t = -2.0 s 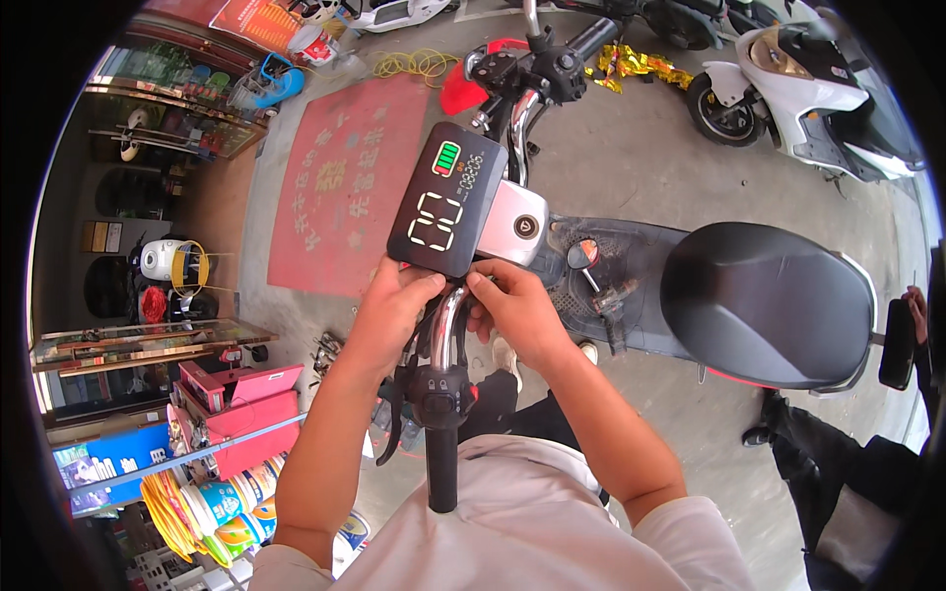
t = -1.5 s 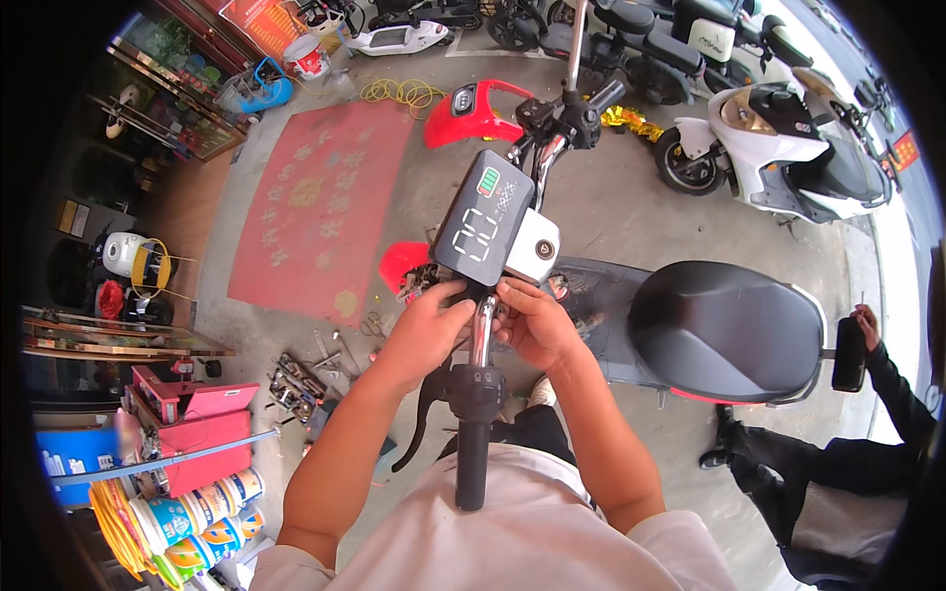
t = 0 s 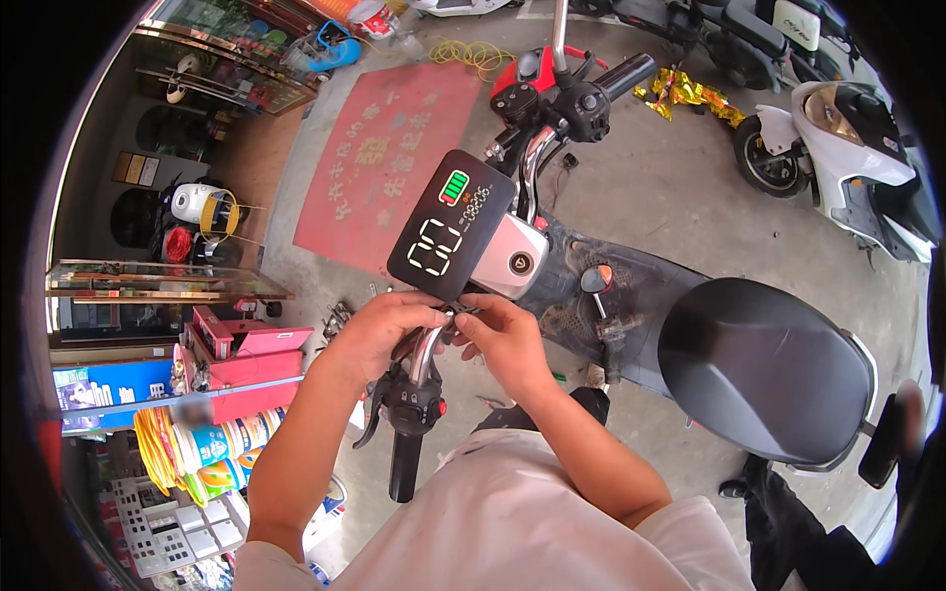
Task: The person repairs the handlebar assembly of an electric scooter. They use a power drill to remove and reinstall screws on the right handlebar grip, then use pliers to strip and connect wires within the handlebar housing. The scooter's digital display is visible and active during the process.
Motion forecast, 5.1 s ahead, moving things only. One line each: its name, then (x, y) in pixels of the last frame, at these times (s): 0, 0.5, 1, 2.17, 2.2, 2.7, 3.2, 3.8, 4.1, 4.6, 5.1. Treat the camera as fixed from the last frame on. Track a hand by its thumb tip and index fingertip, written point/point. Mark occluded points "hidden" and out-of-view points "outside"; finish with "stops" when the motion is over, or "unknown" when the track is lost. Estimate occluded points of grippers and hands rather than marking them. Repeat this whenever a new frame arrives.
left hand: (439, 316)/(452, 313) (456, 338)/(453, 304) (448, 325)/(436, 309) (439, 322)/(446, 309) (439, 322)/(446, 309) (442, 322)/(449, 314) (433, 331)/(441, 322) (434, 335)/(434, 306) (439, 327)/(448, 308) (446, 323)/(449, 305) (449, 323)/(450, 306)
right hand: (462, 315)/(459, 304) (463, 308)/(465, 310) (464, 316)/(463, 313) (452, 330)/(462, 324) (453, 330)/(462, 324) (455, 328)/(462, 326) (458, 317)/(453, 326) (452, 326)/(457, 334) stops

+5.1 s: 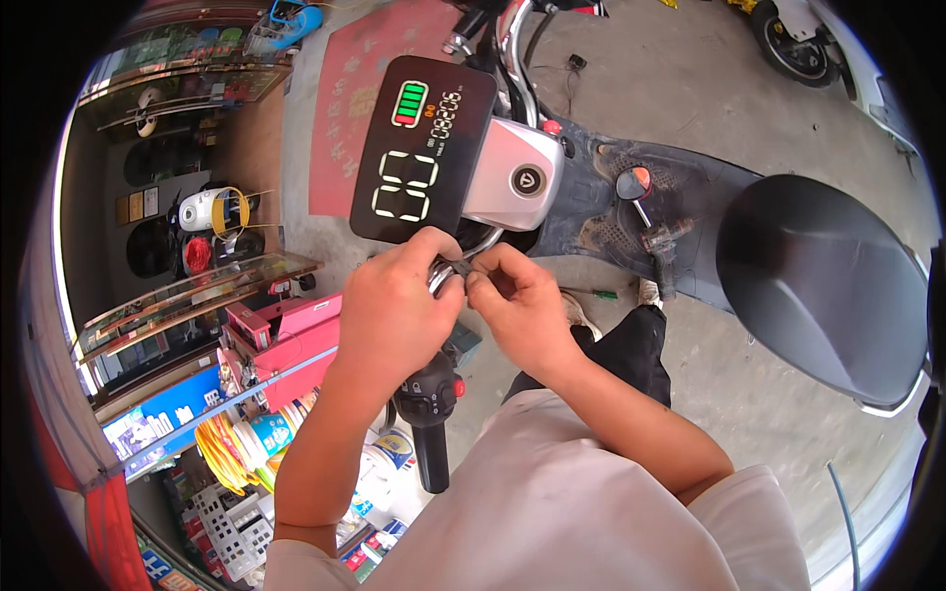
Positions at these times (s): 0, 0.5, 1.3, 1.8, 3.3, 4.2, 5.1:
left hand: (451, 279)/(447, 257) (444, 273)/(441, 257) (448, 285)/(451, 252) (457, 272)/(451, 253) (415, 314)/(421, 297) (468, 230)/(502, 188) (486, 191)/(513, 182)
right hand: (469, 280)/(472, 281) (471, 261)/(470, 275) (477, 265)/(473, 262) (477, 256)/(479, 264) (493, 245)/(516, 250) (403, 276)/(419, 279) (482, 203)/(490, 214)

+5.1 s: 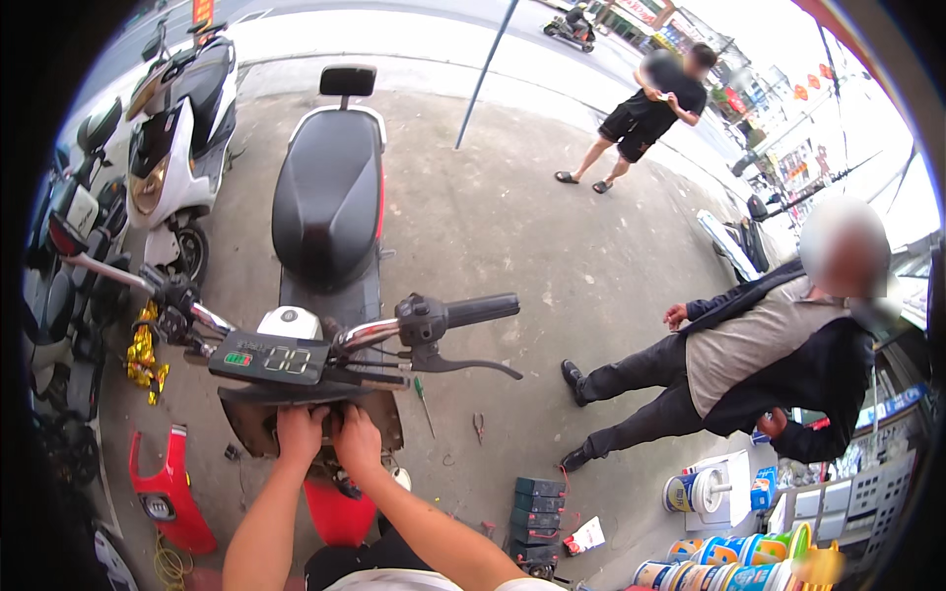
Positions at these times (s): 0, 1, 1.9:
left hand: (330, 409)/(320, 391) (318, 385)/(310, 386) (309, 373)/(305, 354)
right hand: (341, 415)/(350, 410) (358, 437)/(360, 409) (323, 403)/(331, 373)

